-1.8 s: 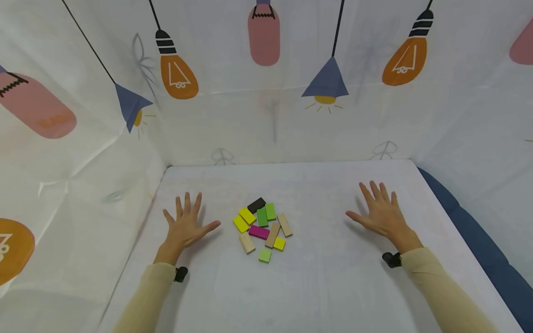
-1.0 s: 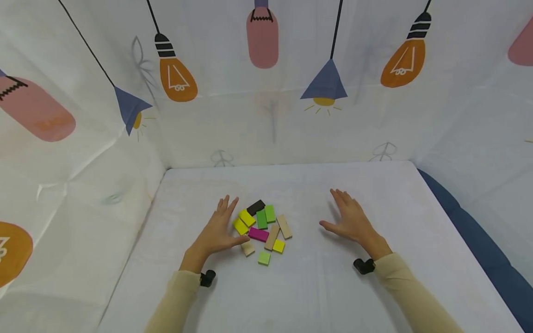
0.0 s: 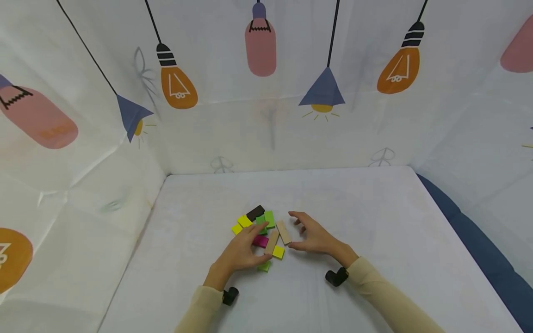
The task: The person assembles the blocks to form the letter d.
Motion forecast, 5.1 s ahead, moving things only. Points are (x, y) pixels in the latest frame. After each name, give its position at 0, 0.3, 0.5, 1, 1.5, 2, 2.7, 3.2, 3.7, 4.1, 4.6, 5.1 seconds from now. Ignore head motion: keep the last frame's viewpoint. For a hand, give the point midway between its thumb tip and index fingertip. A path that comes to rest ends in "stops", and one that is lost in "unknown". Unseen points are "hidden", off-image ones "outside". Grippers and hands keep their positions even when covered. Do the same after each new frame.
plain wooden block: (272, 241) (272, 241) (272, 243) (273, 242) (272, 244) (272, 240) (289, 234) (305, 234) (313, 236) (317, 240) (320, 241) (321, 241)
plain wooden block: (283, 232) (283, 232) (283, 232) (284, 234) (286, 236) (295, 232) (312, 216) (321, 211) (325, 211) (325, 212) (322, 215) (320, 217)
left hand: (271, 242) (273, 245) (273, 246) (272, 245) (273, 247) (273, 243) (292, 237) (308, 237) (317, 240) (320, 243) (323, 244) (324, 246)
right hand: (290, 232) (287, 233) (286, 235) (285, 235) (286, 238) (294, 235) (313, 218) (323, 214) (328, 213) (329, 214) (326, 218) (323, 220)

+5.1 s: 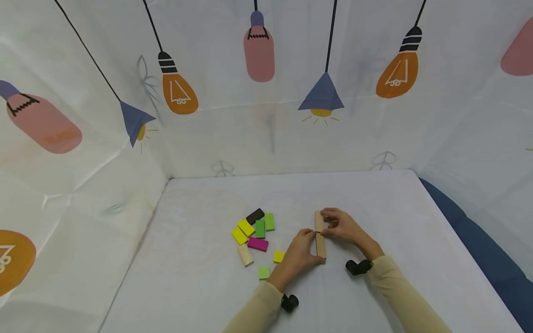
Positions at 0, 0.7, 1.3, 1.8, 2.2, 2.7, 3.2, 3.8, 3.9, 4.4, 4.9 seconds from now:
dark brown block: (255, 216) (255, 216) (255, 216) (255, 216) (255, 216) (255, 216) (255, 216) (257, 216) (257, 216) (258, 216) (257, 203)
left hand: (323, 250) (324, 251) (324, 250) (319, 245) (296, 239) (262, 220) (251, 216) (256, 217) (256, 217) (257, 219) (258, 206)
right hand: (323, 224) (323, 224) (324, 224) (323, 231) (322, 235) stops

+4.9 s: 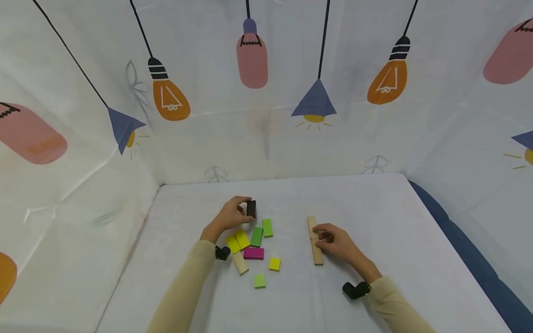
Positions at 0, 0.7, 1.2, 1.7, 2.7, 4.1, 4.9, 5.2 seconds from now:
dark brown block: (252, 209) (273, 199) (289, 204) (299, 204) (308, 206) stops
left hand: (253, 212) (274, 202) (292, 205) (303, 206) (311, 206) (309, 210) (303, 214) (288, 216)

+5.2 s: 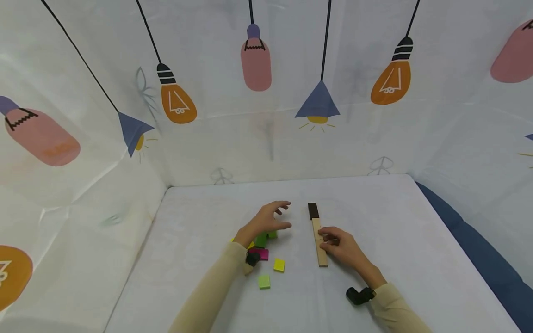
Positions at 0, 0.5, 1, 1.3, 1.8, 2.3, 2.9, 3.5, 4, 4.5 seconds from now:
light green rectangular block: (272, 235) (272, 235) (272, 235) (270, 226) (270, 228) (271, 227) (275, 223) (283, 214) (289, 207) (300, 201)
left hand: (292, 216) (279, 221) (275, 227) (274, 230) (272, 232) (273, 231) (277, 227) (285, 218) (291, 209) (303, 204)

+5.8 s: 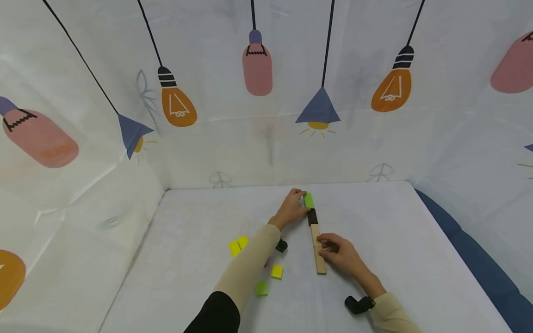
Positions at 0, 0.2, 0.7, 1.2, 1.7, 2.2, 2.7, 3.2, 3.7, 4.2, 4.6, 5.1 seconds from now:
darker green rectangular block: (259, 247) (259, 247) (259, 247) (259, 247) (259, 247) (259, 247) (259, 247) (260, 243) (260, 242) (261, 237) (262, 237) (271, 234)
left hand: (310, 201) (310, 201) (311, 202) (311, 203) (310, 206) (296, 209) (275, 219) (267, 240) (264, 239) (265, 237) (263, 240) (271, 237)

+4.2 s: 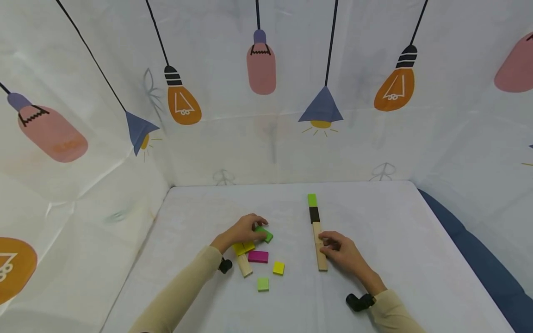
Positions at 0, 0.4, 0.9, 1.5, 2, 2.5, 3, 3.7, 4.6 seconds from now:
darker green rectangular block: (264, 234) (264, 234) (273, 231) (289, 220) (297, 220) (302, 222) stops
left hand: (268, 234) (265, 237) (274, 234) (290, 224) (299, 224) (304, 226) (306, 226) (304, 227) (260, 240)

